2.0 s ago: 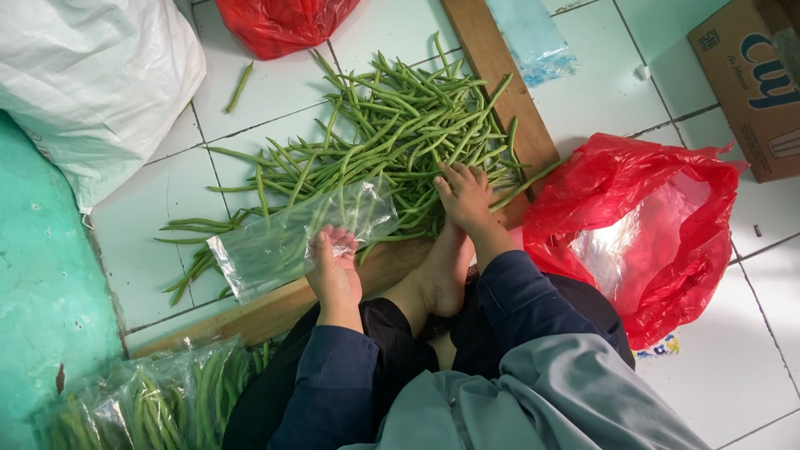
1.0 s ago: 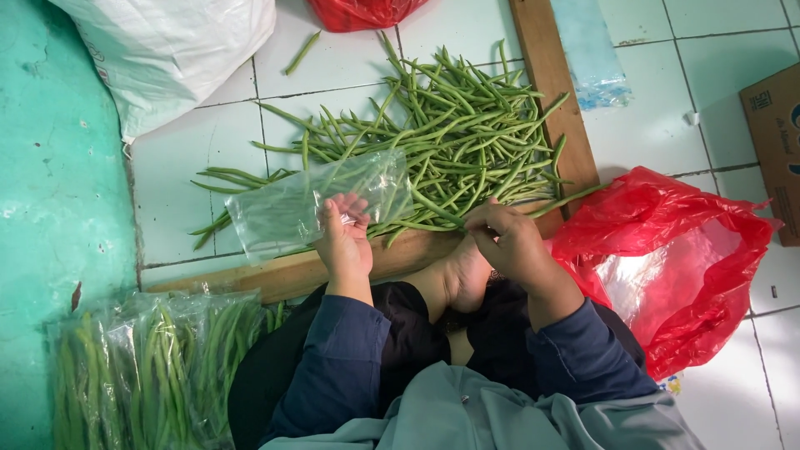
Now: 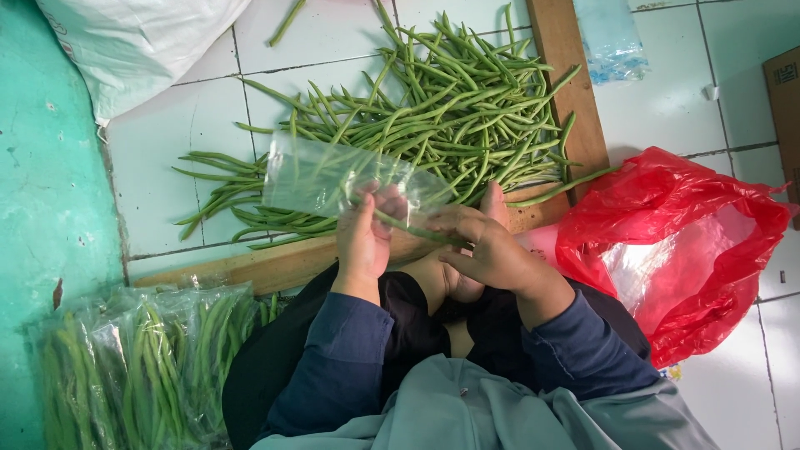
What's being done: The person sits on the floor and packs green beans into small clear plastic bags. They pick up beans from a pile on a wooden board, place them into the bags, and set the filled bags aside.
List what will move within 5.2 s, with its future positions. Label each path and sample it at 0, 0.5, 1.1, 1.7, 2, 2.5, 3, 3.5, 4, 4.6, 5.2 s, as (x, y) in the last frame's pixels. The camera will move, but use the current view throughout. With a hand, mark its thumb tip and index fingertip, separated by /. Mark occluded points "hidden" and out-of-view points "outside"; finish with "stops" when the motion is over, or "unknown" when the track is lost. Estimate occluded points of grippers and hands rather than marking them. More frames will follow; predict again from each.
small clear plastic bag: (355, 183) (352, 188) (360, 188) (351, 192) (351, 193) (328, 190) (334, 191) (354, 191) (343, 189) (367, 189) (335, 194)
green bean: (410, 228) (404, 206) (367, 207) (354, 207) (350, 207) (327, 205) (333, 207) (349, 207) (342, 206) (362, 205) hidden
long straight green bean: hidden hidden hidden hidden (525, 144) (552, 178) (490, 192) (404, 205) (368, 191) (376, 196) hidden
left hand: (369, 196)/(375, 183) (359, 194)/(367, 183) (369, 199)/(382, 189) (354, 196)/(369, 187) (353, 196)/(368, 186) (332, 195)/(345, 182) (344, 195)/(356, 182) (364, 196)/(373, 182) (354, 196)/(359, 178) (378, 200)/(385, 182) (343, 192)/(352, 194)
right hand: (433, 254)/(433, 234) (468, 209)/(488, 204) (451, 209)/(449, 196) (505, 165)/(508, 157) (512, 160)/(533, 147) (596, 169)/(602, 168) (548, 179)/(553, 177) (454, 212)/(457, 205) (475, 191)/(482, 174) (451, 214)/(454, 207) (484, 175)/(481, 165)

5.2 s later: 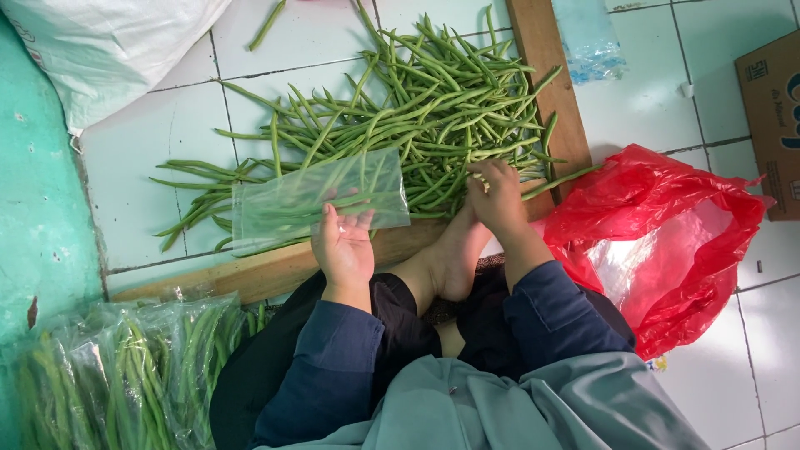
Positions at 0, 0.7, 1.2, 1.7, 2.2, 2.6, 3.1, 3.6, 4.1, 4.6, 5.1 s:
small clear plastic bag: (320, 200) (310, 199) (311, 197) (310, 197) (311, 201) (309, 201) (312, 200) (316, 199) (352, 194) stops
curved green bean: hidden hidden (509, 172) (537, 191) (524, 191) (540, 179) (505, 194) (495, 188) (415, 211) (402, 223) (385, 215)
left hand: (328, 197)/(337, 199) (315, 203)/(321, 189) (315, 203)/(322, 187) (314, 200)/(321, 185) (315, 204)/(321, 189) (316, 199)/(321, 186) (317, 199)/(327, 210) (320, 202)/(332, 190) (366, 208)/(371, 196) (367, 208)/(376, 191) (355, 205)/(367, 187)
right hand: (469, 176)/(466, 166) (443, 194)/(444, 197) (535, 175)/(546, 170) (562, 175)/(573, 165) (546, 175)/(557, 169) (584, 163)/(586, 153) (551, 171)/(553, 163) (546, 172)/(549, 162) (461, 201)/(465, 193) (475, 194)/(474, 193) (448, 219)/(454, 206)

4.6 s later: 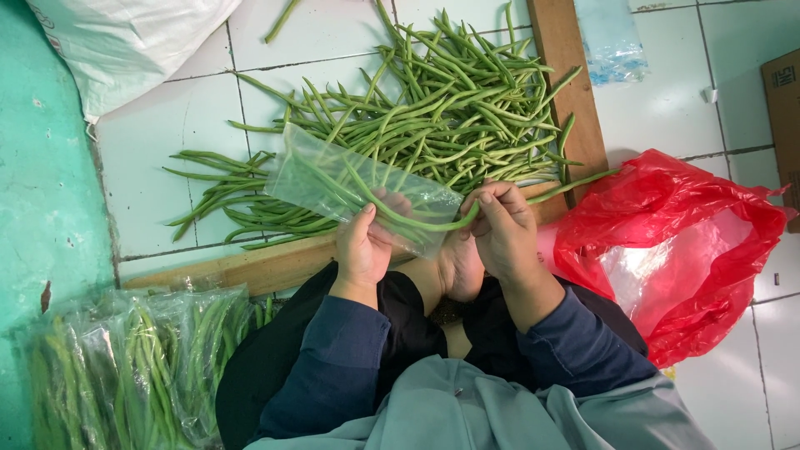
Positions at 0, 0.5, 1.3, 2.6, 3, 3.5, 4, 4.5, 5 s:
small clear plastic bag: (362, 191) (360, 196) (369, 203) (331, 196) (333, 196) (361, 200) (366, 200) stops
curved green bean: (410, 221) (393, 213) (388, 213) hidden hidden hidden hidden hidden hidden
slender green bean: hidden hidden hidden (538, 158) (516, 200) (433, 200) (425, 206) (395, 198) (388, 194)
left hand: (375, 204)/(385, 188) (363, 202)/(375, 184) (378, 208)/(390, 192) (342, 200)/(346, 183) (337, 198)/(346, 183) (375, 211)/(375, 201) (379, 214)/(379, 204) (396, 214)/(392, 213) (390, 211)/(390, 202)
right hand: (485, 194)/(484, 193) (456, 219)/(463, 206) (424, 224)/(433, 223) (523, 159)/(537, 156) (557, 213)/(572, 208) (467, 216)/(480, 207) (475, 210)/(480, 197) (469, 212)/(458, 187) (442, 220)/(460, 172)

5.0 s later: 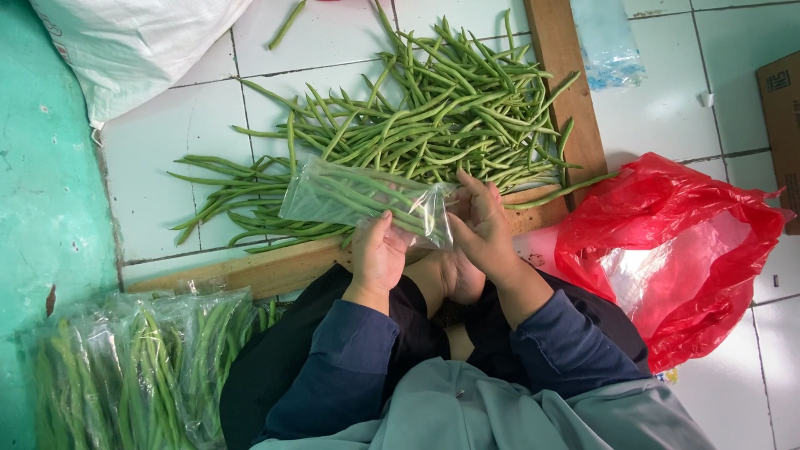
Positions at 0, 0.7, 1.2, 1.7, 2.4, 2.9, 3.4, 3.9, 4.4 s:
small clear plastic bag: (369, 202) (383, 203) (328, 201) (326, 200) (326, 198) (337, 197) (343, 198) (329, 197) (333, 199)
slender green bean: (390, 191) (410, 194) hidden hidden hidden hidden hidden hidden hidden
long green bean: hidden hidden (434, 218) (432, 218) (502, 177) (458, 200) (441, 201) (495, 191) (476, 200)
left hand: (392, 208)/(392, 199) (403, 211)/(403, 207) (325, 203)/(335, 216) (327, 211)/(334, 210) (330, 208)/(333, 205) (346, 207)/(347, 220) (352, 206)/(349, 224) (332, 203)/(338, 218) (339, 208)/(342, 220)
right hand: (443, 217)/(460, 170) (468, 197)/(464, 194) (443, 225)/(447, 211) (437, 221)/(434, 214) (603, 179)/(597, 178) (541, 187)/(537, 185) (511, 210)/(514, 202) (580, 203)/(581, 204) (554, 203)/(552, 201)

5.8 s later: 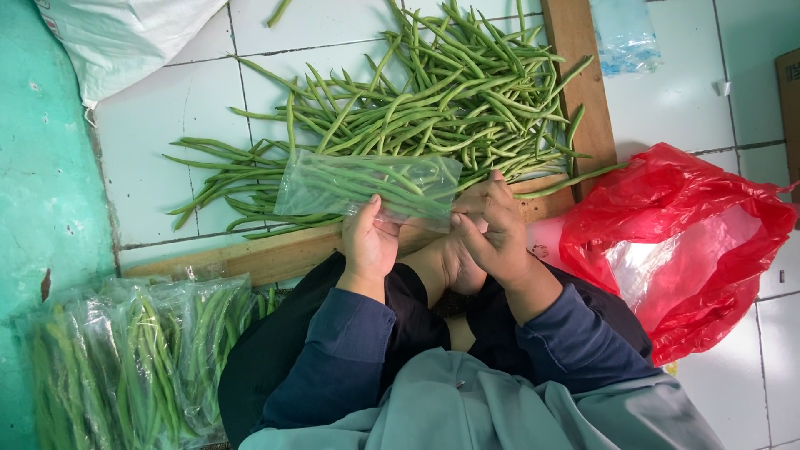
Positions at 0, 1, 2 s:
small clear plastic bag: (368, 189) (344, 184) (351, 181)
left hand: (381, 197)/(381, 189) (348, 189)/(357, 200) (339, 192)/(362, 193)
right hand: (450, 213)/(449, 204) (493, 173)/(494, 161) (464, 203)/(471, 192)

